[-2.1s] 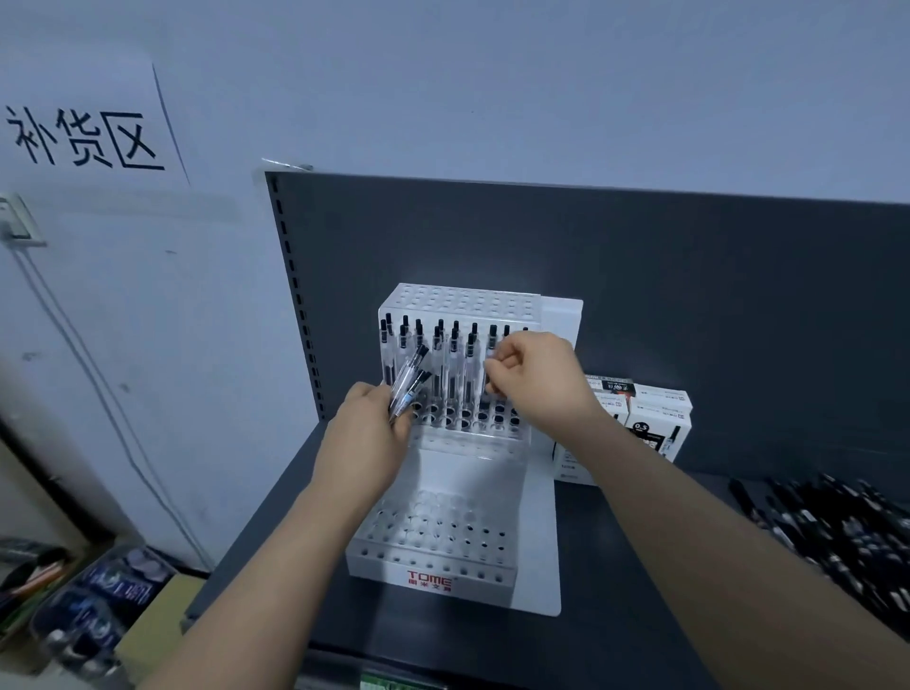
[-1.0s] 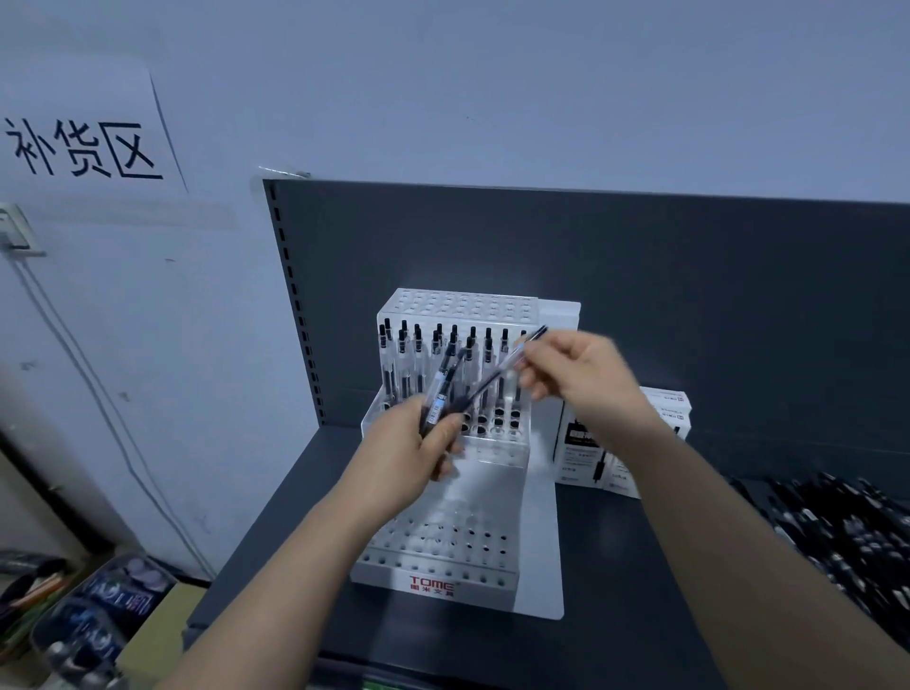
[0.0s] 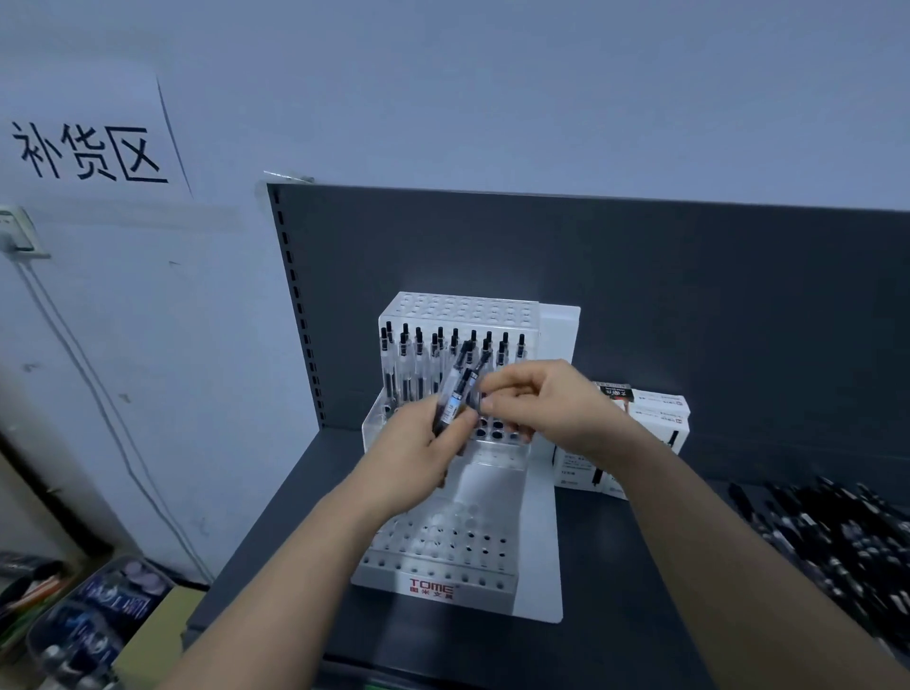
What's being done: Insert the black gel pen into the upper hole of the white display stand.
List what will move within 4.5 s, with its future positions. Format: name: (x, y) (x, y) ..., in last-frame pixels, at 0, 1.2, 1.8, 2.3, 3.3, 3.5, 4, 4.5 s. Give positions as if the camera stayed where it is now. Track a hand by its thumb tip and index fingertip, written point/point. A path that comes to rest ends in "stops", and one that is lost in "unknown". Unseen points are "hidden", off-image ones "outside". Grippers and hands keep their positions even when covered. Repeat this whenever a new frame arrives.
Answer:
bunch of clear gel pens: (455, 393) (425, 390) (417, 380) (419, 396) (351, 401) (343, 391) hidden hidden
clear gel pen with black tip: (475, 384) (528, 347) (520, 376) stops
clear gel pen with black tip: hidden hidden hidden (452, 387) (388, 377) (385, 390) (381, 380) (381, 380)
left hand: (475, 408)/(465, 440) (424, 398)/(411, 430) (428, 389)/(424, 412) (442, 408)/(443, 439) (355, 410)/(360, 427) (345, 403)/(358, 426) (381, 423)/(378, 416) (366, 428)/(371, 411)
right hand: (484, 406)/(483, 409) (545, 342)/(546, 355) (536, 372)/(538, 382) (456, 380)/(447, 383) (392, 356)/(401, 374) (398, 361)/(404, 376) (415, 345)/(412, 354) (406, 345)/(392, 345)

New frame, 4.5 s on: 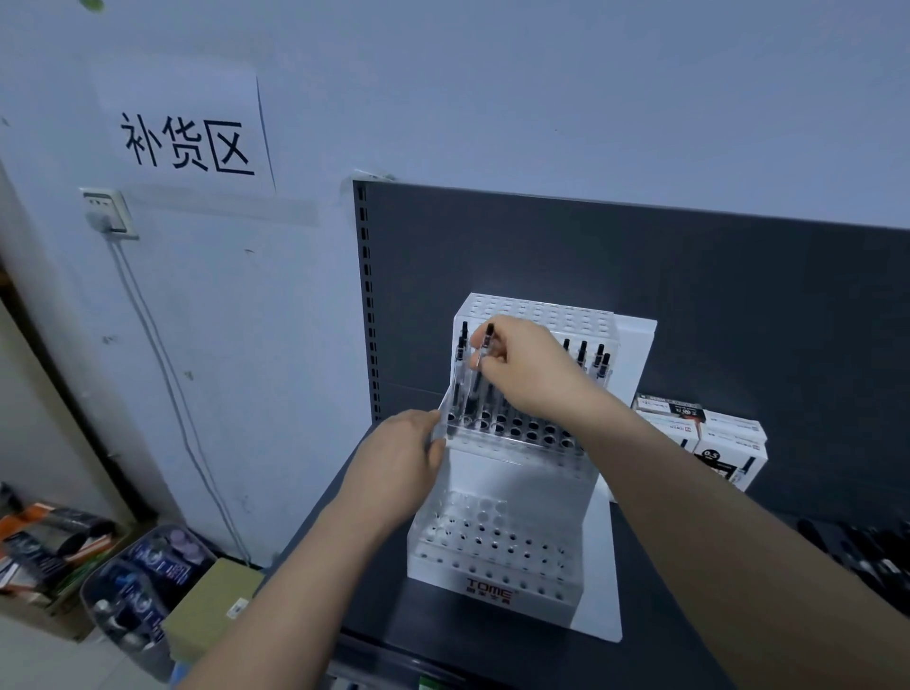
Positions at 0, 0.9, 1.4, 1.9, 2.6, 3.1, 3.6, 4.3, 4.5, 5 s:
bunch of clear gel pens: hidden hidden (776, 571) (801, 578) (825, 584) (838, 588) (856, 578) (682, 468) (509, 423) (431, 397)
clear gel pen with black tip: hidden hidden hidden hidden (771, 595) (771, 595) (793, 581) (692, 408) (591, 364) (491, 391)
left hand: (439, 425)/(442, 409) (441, 432)/(438, 417) (468, 429)/(461, 396) (681, 521)/(663, 497) (782, 593)/(748, 571) (799, 595)/(748, 574) (770, 572)/(780, 587) (607, 473)/(589, 504) (480, 441)/(467, 463) (439, 417)/(428, 427)
right hand: (486, 347)/(471, 346) (499, 376)/(487, 383) (551, 422)/(552, 430) (739, 563)/(746, 524) (844, 623)/(814, 610) (833, 641)/(830, 624) (813, 587)/(829, 597) (711, 404)/(702, 421) (602, 365)/(597, 371) (501, 374)/(500, 396)

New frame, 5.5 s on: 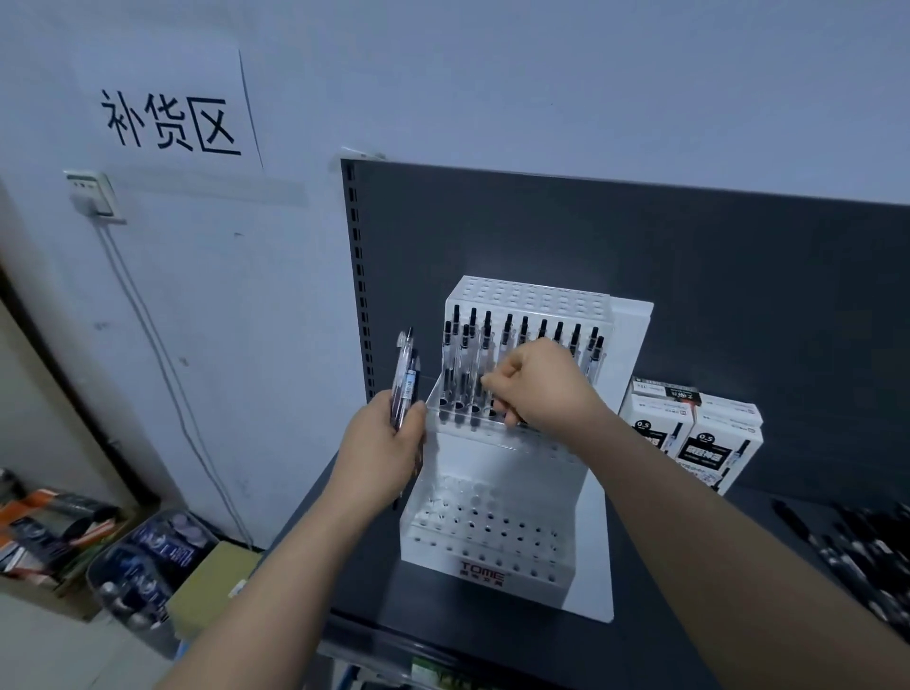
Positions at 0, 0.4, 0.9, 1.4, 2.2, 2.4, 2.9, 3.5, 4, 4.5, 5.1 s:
bunch of clear gel pens: (404, 380) (452, 398) (462, 387) (436, 382) (421, 376) (431, 381) (443, 369) (439, 371) (441, 370) (435, 370) (452, 377)
clear gel pen with black tip: hidden (480, 397) (514, 451) (531, 342) (498, 377) (495, 377) (495, 377) (495, 377) (495, 377) (495, 377) hidden
clear gel pen with black tip: hidden hidden hidden hidden hidden hidden (539, 368) (513, 371) (515, 368) (515, 380) (514, 380)
left hand: (419, 400)/(415, 426) (483, 416)/(480, 427) (488, 423)/(476, 425) (436, 403)/(431, 413) (416, 399)/(414, 425) (437, 394)/(439, 431) (446, 388)/(455, 404) (436, 388)/(439, 404) (437, 389)/(435, 410) (437, 386)/(444, 406) (470, 391)/(468, 421)
right hand: (493, 376)/(499, 405) (485, 378)/(485, 391) (493, 442)/(493, 441) (531, 343)/(533, 344) (504, 370)/(504, 381) (499, 383)/(513, 400) (551, 335)/(546, 345) (513, 349)/(520, 374) (532, 361)/(536, 368) (531, 368)/(544, 386) (557, 381)/(553, 380)

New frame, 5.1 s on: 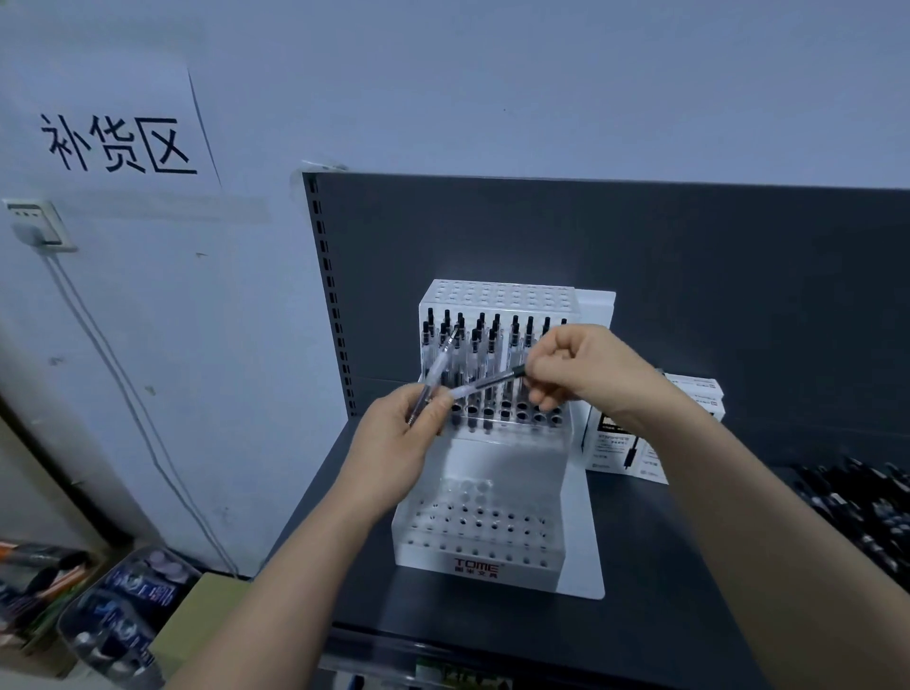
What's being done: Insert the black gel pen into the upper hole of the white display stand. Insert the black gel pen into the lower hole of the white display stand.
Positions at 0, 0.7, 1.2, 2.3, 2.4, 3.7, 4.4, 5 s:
bunch of clear gel pens: (432, 378) (445, 392) (443, 394) hidden hidden hidden hidden hidden
clear gel pen with black tip: (491, 380) (546, 339) (509, 378) (508, 376) (508, 376) hidden hidden hidden
bunch of black gel pens: hidden hidden hidden hidden hidden (812, 508) (839, 510) (820, 527)
left hand: (451, 391)/(451, 419) (439, 405)/(433, 423) (438, 409)/(435, 419) (454, 409)/(445, 402) (455, 408)/(447, 404) (863, 528)/(811, 533) (847, 513)/(855, 529) (858, 512)/(854, 524)
right hand: (532, 373)/(528, 373) (549, 331)/(551, 336) (507, 369)/(528, 392) (529, 357)/(542, 381) (531, 363)/(550, 384) outside outside (839, 476)/(837, 502)

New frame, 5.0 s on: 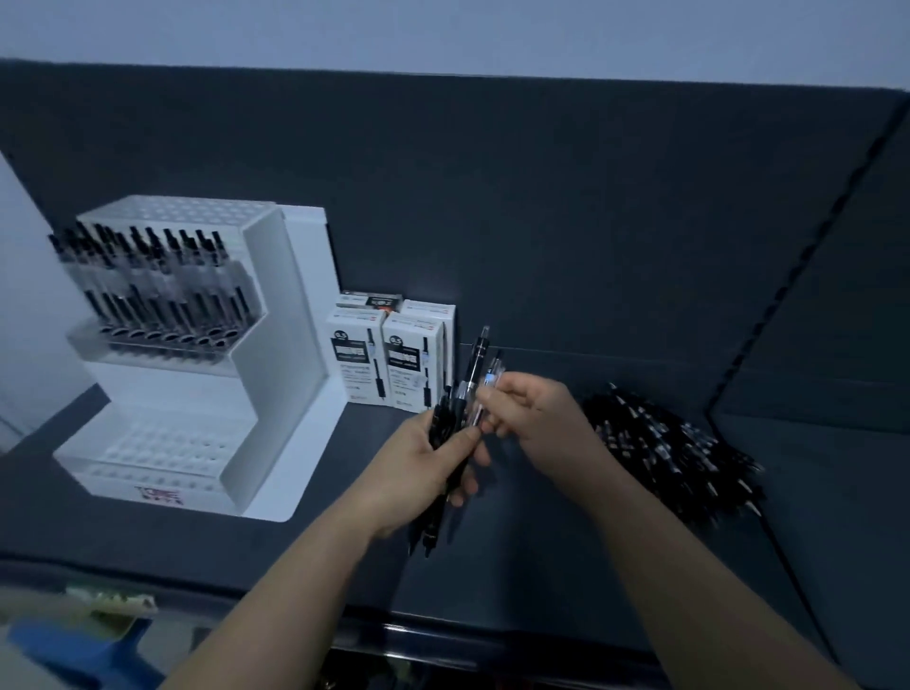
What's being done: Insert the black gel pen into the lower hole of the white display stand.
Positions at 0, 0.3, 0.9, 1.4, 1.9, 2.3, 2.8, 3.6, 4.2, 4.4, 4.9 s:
bunch of black gel pens: (444, 441) (345, 408) (27, 357) (40, 367) (55, 405) (31, 415) (10, 412) (6, 417) outside (11, 409) (46, 427)
clear gel pen with black tip: (482, 400) (398, 372) (174, 260) (192, 303) (132, 283) hidden hidden hidden hidden hidden hidden
black gel pen: hidden hidden hidden hidden (114, 371) (98, 359) (103, 386) (40, 383) stops
black gel pen: hidden hidden hidden hidden hidden hidden hidden (49, 377) (61, 398) (96, 388) (88, 362)
left hand: (479, 426)/(483, 438) (371, 389)/(381, 401) (47, 335)/(53, 352) (47, 353)/(79, 362) (79, 392)/(103, 400) (41, 413)/(63, 416) (28, 407)/(43, 411) (36, 415)/(55, 434) (20, 395)/(3, 373) (44, 414)/(46, 404) (79, 440)/(48, 439)
right hand: (479, 391)/(481, 418) (406, 339)/(412, 370) (192, 237)/(193, 265) (204, 284)/(231, 312) (114, 336)/(118, 352) (101, 346)/(107, 359) (89, 367)/(120, 386) (56, 346)/(61, 360) (39, 418)/(68, 430) (60, 378)/(97, 404) (85, 347)/(92, 364)

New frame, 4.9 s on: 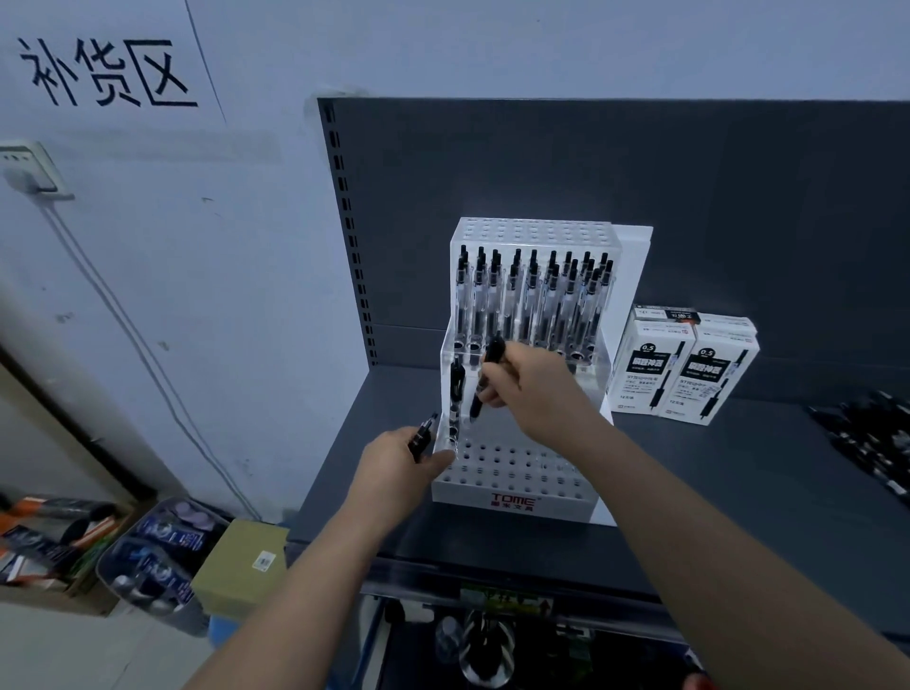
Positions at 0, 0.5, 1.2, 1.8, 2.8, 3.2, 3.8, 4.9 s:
bunch of black gel pens: (422, 438) (398, 426) (433, 432) (432, 439) hidden hidden hidden hidden
black gel pen: (486, 377) (470, 402) stops
clear gel pen with black tip: hidden hidden (533, 368) (502, 367) (486, 399) stops
black gel pen: hidden hidden hidden hidden (470, 430) (525, 372) (510, 394) (528, 406)
left hand: (452, 450)/(427, 449) (411, 434)/(425, 438) (452, 425)/(445, 448) (452, 445)/(429, 461) (492, 444)/(495, 450) (467, 437)/(452, 427) (465, 436)/(449, 422) (685, 436)/(660, 421)
right hand: (486, 363)/(487, 379) (468, 386)/(490, 414) (544, 344)/(539, 352) (502, 345)/(494, 351) (473, 427)/(467, 416) (554, 341)/(557, 350) (513, 359)/(518, 361) (724, 445)/(729, 420)

